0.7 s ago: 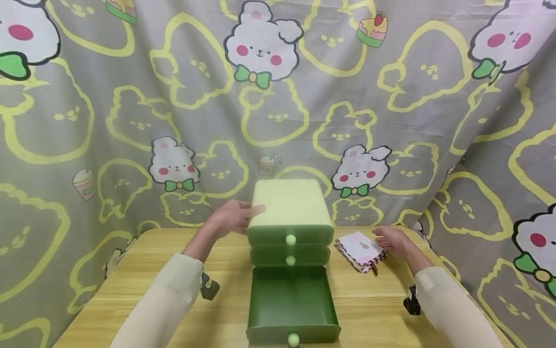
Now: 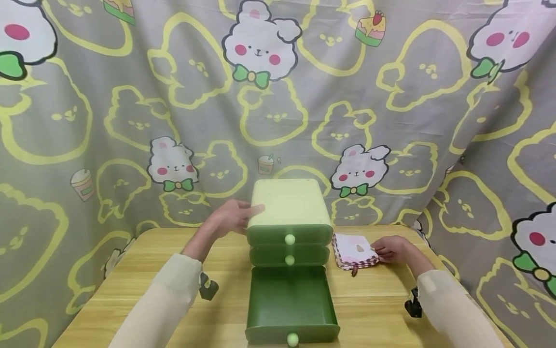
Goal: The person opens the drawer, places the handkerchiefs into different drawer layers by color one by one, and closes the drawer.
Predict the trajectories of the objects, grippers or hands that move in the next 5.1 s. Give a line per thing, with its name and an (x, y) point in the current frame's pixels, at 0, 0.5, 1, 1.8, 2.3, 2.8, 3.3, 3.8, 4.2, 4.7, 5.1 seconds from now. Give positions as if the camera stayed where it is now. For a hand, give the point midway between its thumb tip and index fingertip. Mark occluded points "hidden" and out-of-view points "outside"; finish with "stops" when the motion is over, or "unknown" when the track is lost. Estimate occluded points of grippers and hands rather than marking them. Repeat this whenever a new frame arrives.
white handkerchief with red checkered trim: (355, 251) (350, 251) (345, 252) (351, 248) (360, 249) (353, 265) (335, 278) (319, 284) (307, 288) (294, 291) (288, 294)
right hand: (374, 251) (365, 253) (362, 255) (364, 245) (370, 237) (361, 251) (341, 263) (326, 272) (316, 279) (303, 282) (297, 285)

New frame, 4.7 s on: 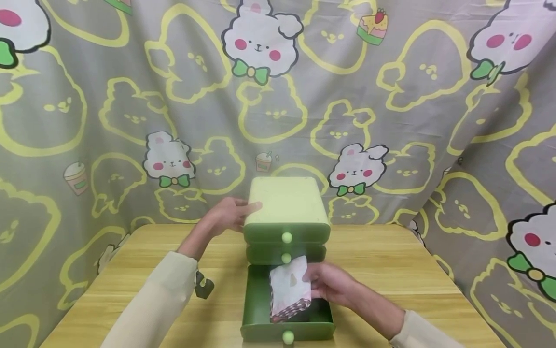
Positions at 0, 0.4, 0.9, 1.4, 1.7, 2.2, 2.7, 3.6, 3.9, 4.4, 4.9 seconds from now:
white handkerchief with red checkered trim: (290, 289) (283, 292) (287, 293) (288, 297) (287, 297) (280, 298) stops
right hand: (299, 281) (293, 283) (300, 288) (304, 292) (303, 293) (299, 297) (304, 294) (290, 306) (292, 320) (294, 346) unknown

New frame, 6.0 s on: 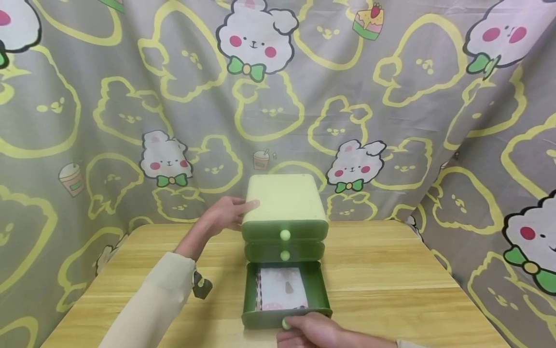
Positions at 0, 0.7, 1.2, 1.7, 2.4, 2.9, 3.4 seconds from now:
green plastic drawer with round knob: (286, 294) (285, 284) (284, 275) (284, 269) stops
right hand: (283, 331) (282, 313) (283, 289) (283, 277) stops

